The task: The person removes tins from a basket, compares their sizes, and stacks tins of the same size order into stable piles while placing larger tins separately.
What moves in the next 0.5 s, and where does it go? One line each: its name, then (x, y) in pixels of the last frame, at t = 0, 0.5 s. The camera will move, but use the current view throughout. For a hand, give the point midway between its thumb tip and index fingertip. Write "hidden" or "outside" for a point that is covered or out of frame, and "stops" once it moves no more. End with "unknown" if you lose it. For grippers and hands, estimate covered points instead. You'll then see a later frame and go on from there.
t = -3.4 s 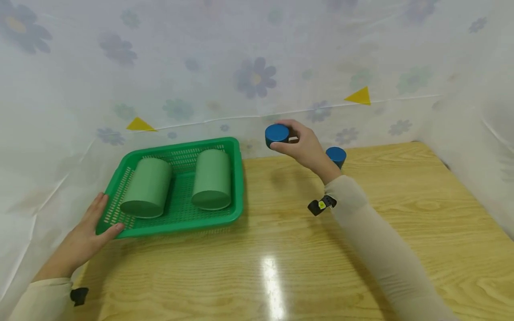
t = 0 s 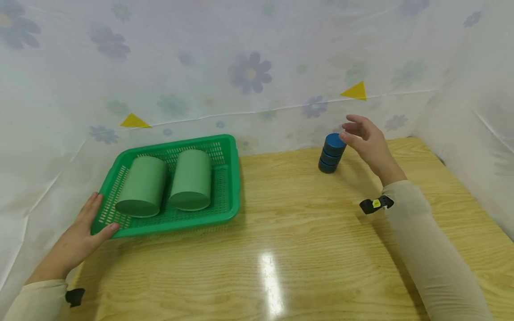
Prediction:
right hand: (347, 125) (345, 113)

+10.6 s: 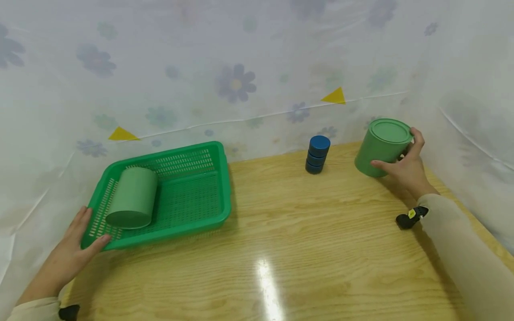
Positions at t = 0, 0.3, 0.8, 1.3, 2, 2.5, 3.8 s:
right hand: (395, 145) (395, 145) (395, 144) (397, 143) (399, 115) (365, 111) (228, 106)

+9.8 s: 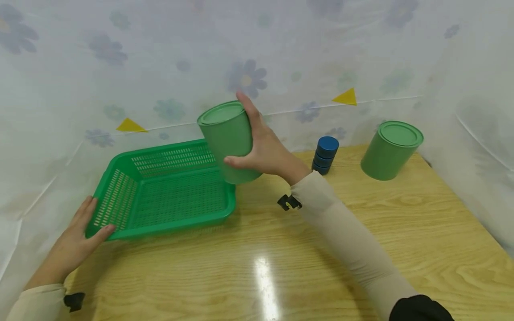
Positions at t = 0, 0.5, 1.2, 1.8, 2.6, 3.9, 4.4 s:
large green tin: (230, 143) (249, 146) (282, 151) (324, 157) (375, 169) (409, 185) (411, 185)
right hand: (234, 126) (255, 132) (292, 139) (335, 149) (387, 163) (423, 188) (427, 189)

